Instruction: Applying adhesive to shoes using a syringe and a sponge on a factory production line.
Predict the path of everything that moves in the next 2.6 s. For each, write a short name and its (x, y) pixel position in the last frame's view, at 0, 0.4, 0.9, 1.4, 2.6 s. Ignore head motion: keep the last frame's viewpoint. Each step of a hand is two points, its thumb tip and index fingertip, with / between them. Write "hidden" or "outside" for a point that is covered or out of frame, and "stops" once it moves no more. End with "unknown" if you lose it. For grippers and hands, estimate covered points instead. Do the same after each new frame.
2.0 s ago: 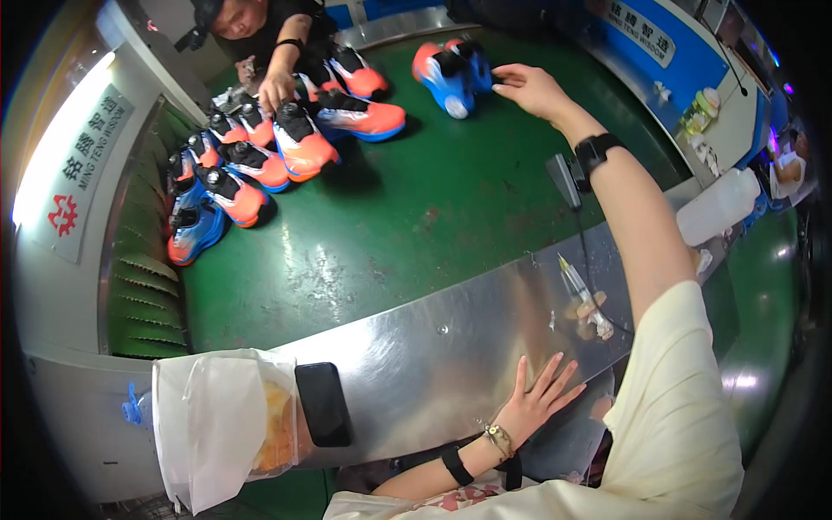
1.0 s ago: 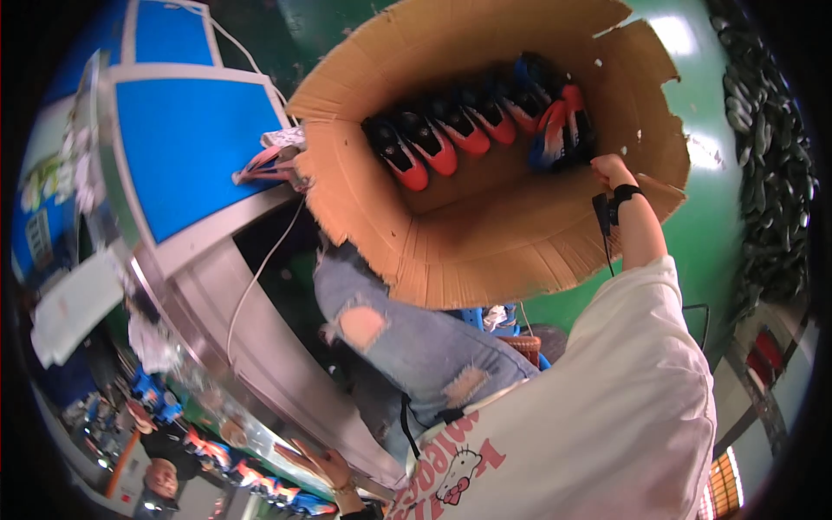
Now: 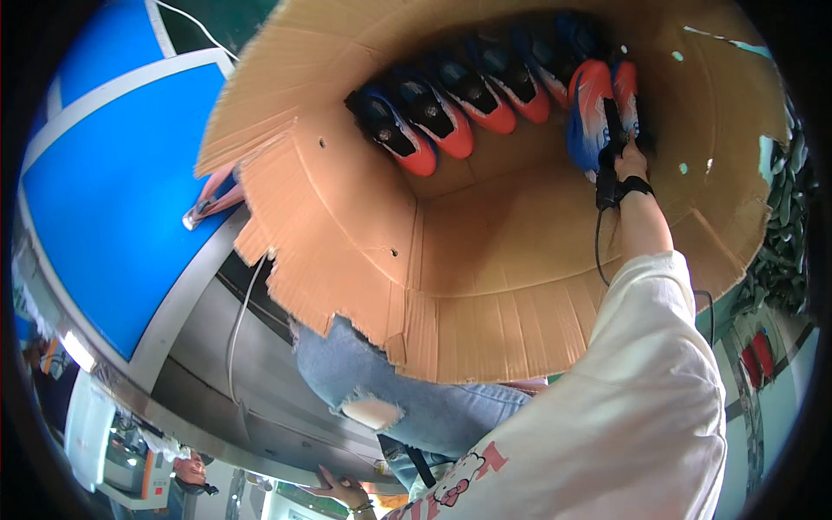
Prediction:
pair of orange and blue sneakers: (602, 114) (633, 113) (332, 509) (182, 430) (168, 456)
left hand: (342, 478)/(314, 466) (344, 473)/(323, 464) (372, 470)/(349, 478) (401, 491)/(374, 490) (388, 475)/(357, 482)
right hand: (620, 137)/(628, 138) (665, 122)/(670, 122) outside (156, 438)/(147, 425) (576, 247)/(566, 226)

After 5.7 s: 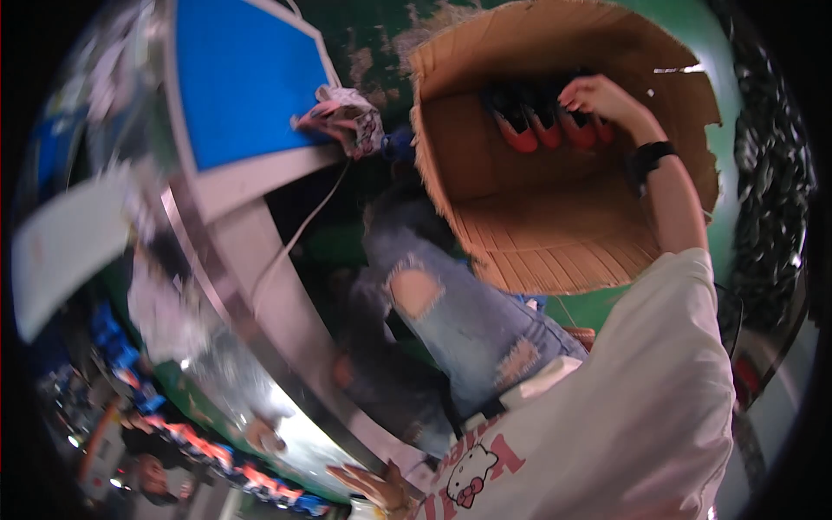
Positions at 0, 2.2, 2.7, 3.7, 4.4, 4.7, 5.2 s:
orange and blue sneaker with round tag: hidden hidden hidden hidden (581, 167) (610, 126) outside
orange and blue sneaker: hidden hidden hidden hidden (602, 188) (558, 227) (441, 319)
pair of orange and blue sneakers: (526, 120) (187, 358) (183, 366) stops
left hand: (391, 461)/(343, 463) (399, 427)/(349, 425) (355, 431)/(318, 429) (272, 395)/(266, 389) (268, 345)/(263, 342) (269, 411)/(266, 408) (366, 493)/(341, 495)
right hand: (575, 100)/(562, 98) (160, 370)/(163, 357) (384, 241)/(347, 206) (616, 120)/(606, 111) (607, 178)/(602, 159) (651, 221)/(670, 159) outside

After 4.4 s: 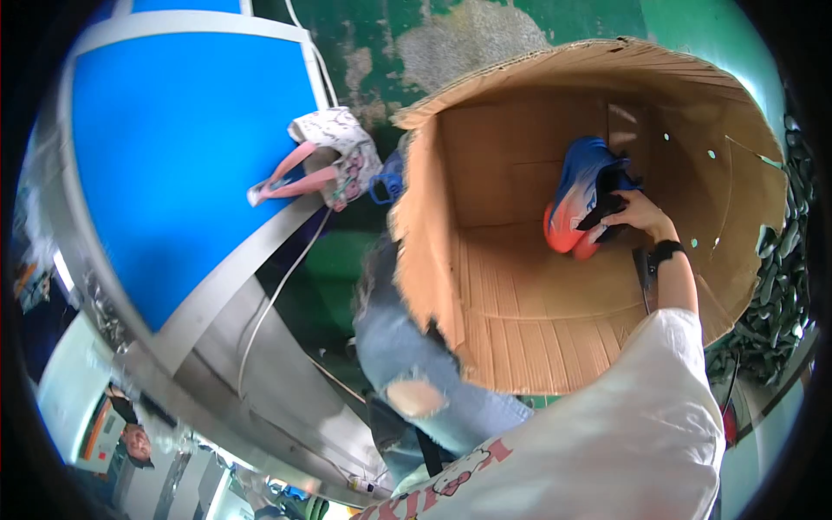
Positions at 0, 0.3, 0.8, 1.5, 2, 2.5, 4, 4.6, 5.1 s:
glue syringe with sponge wrap: (251, 472) (251, 472) (251, 472) (251, 472) (251, 472) (251, 472) (243, 472) outside outside
orange and blue sneaker with round tag: (581, 195) (637, 199) outside (323, 488) (323, 488) (323, 488) (320, 492) (304, 493) (304, 493)
orange and blue sneaker: (603, 227) (551, 282) (418, 389) (250, 477) (238, 456) (277, 488) (306, 492) stops
left hand: (248, 379)/(243, 375) (256, 438)/(252, 435) (353, 516)/(330, 516) (339, 509)/(328, 512) (371, 487)/(361, 491) (371, 486)/(363, 498) (337, 512)/(325, 512) outside outside
right hand: (611, 220)/(608, 195) (656, 321)/(696, 257) outside (268, 508)/(247, 513) (272, 491)/(232, 485) (304, 513)/(303, 513) (264, 465)/(250, 468) outside outside

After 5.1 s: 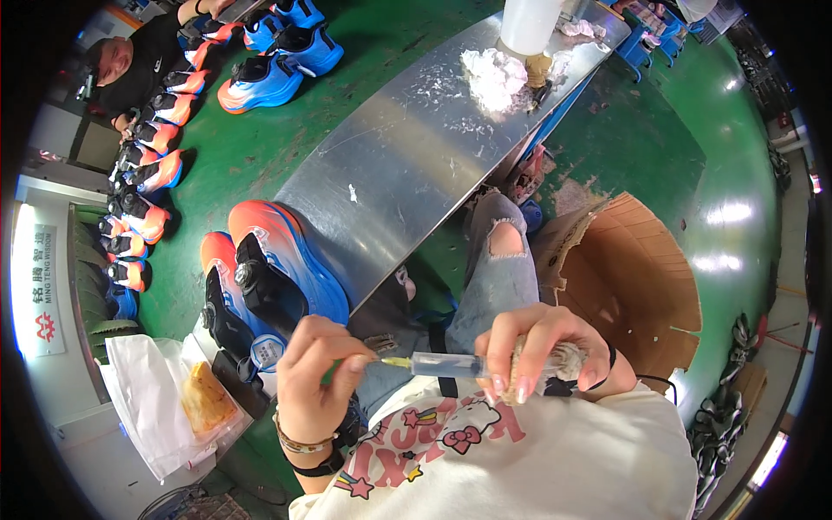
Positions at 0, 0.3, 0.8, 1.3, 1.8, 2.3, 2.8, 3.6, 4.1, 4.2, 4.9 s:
glue syringe with sponge wrap: (494, 367) (531, 279) (543, 118) (547, 121) (563, 120) (588, 120) (593, 144) (528, 141) (577, 199) (534, 167) (553, 97)
orange and blue sneaker: (286, 270) (286, 270) (287, 275) (369, 253) (352, 241) (357, 242) (356, 236) (363, 229) (359, 238) (360, 236) (320, 205)
left hand: (367, 352)/(362, 349) (282, 330)/(282, 328) (287, 282)/(244, 242) (338, 296)/(363, 278) (325, 289)/(343, 266) (307, 295)/(294, 245) (333, 298)/(331, 265) (326, 285)/(326, 245) (312, 297)/(281, 253) (318, 302)/(282, 253) (312, 273)/(237, 235)
right hand: (598, 386)/(526, 398) (625, 315)/(547, 300) (597, 126)/(546, 109) (594, 146)/(551, 117) (601, 131)/(568, 101) (628, 119)/(582, 93) (605, 128)/(594, 128) (538, 112)/(528, 106) (639, 120)/(633, 126) (568, 131)/(561, 143) (576, 83)/(544, 71)

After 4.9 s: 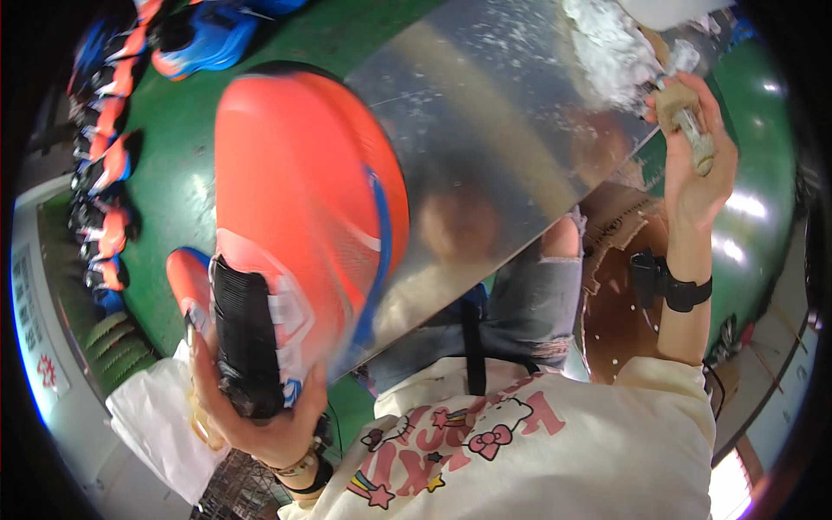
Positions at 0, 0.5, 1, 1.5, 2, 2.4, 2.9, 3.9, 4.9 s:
glue syringe with sponge wrap: (680, 110) (685, 119) (689, 94) (525, 133) (426, 126) (472, 176) (672, 61) (627, 102) outside
orange and blue sneaker with round tag: (192, 292) (192, 292) (192, 292) (192, 292) (192, 292) (192, 292) (192, 292) (279, 342) (256, 306)
orange and blue sneaker: (306, 234) (348, 297) (338, 257) (351, 251) (356, 243) (347, 243) (350, 255) (396, 261) (396, 261)
pair of orange and blue sneakers: (214, 36) (214, 36) (214, 36) (214, 36) (214, 36) (214, 36) (214, 36) (214, 36) (191, 48)
left hand: (311, 364)/(194, 333) (355, 408)/(272, 375) (361, 384)/(310, 330) (367, 368)/(334, 334) (369, 370)/(336, 333) (366, 364)/(328, 322) (387, 342)/(348, 295) (277, 433)/(229, 397) (254, 390)/(212, 360)
right hand: (728, 124)/(683, 71) (728, 127)/(685, 81) (741, 78)/(687, 54) (612, 81)/(606, 112) (474, 128)/(486, 93) (552, 231)/(552, 209) unknown

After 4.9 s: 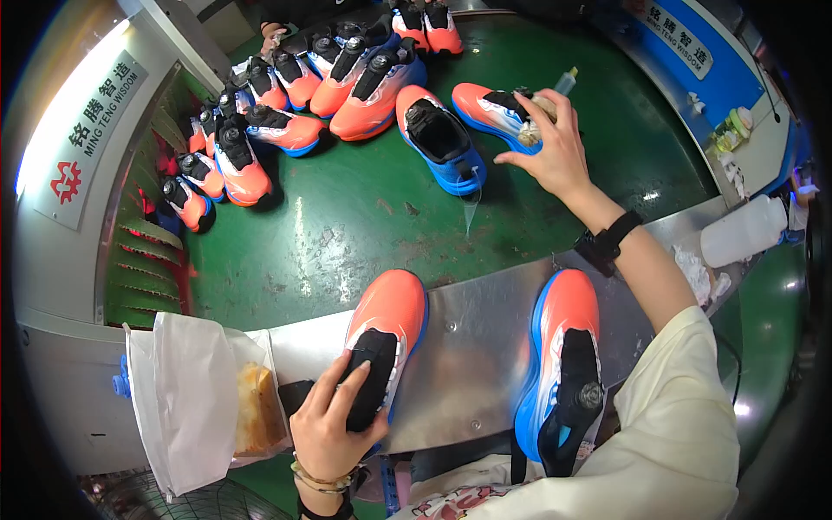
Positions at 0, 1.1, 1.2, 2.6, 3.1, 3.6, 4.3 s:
glue syringe with sponge wrap: (543, 109) (699, 270) (698, 274) (693, 343) (689, 350) (682, 330) (688, 322)
orange and blue sneaker with round tag: (380, 351) (361, 367) (361, 367) (361, 367) (361, 367) (361, 367) (396, 377)
pair of orange and blue sneakers: (468, 130) (544, 87) (545, 78) (634, 97) hidden hidden hidden
left hand: (376, 417)/(364, 372) (548, 99)/(527, 81) (545, 90)/(525, 72) (493, 127)/(492, 98) unknown
right hand: (512, 151)/(518, 102) (685, 279)/(693, 258) (686, 282)/(694, 263) (689, 350)/(686, 336) (684, 365)/(677, 348) (689, 325)/(680, 314) (704, 321)/(691, 304)

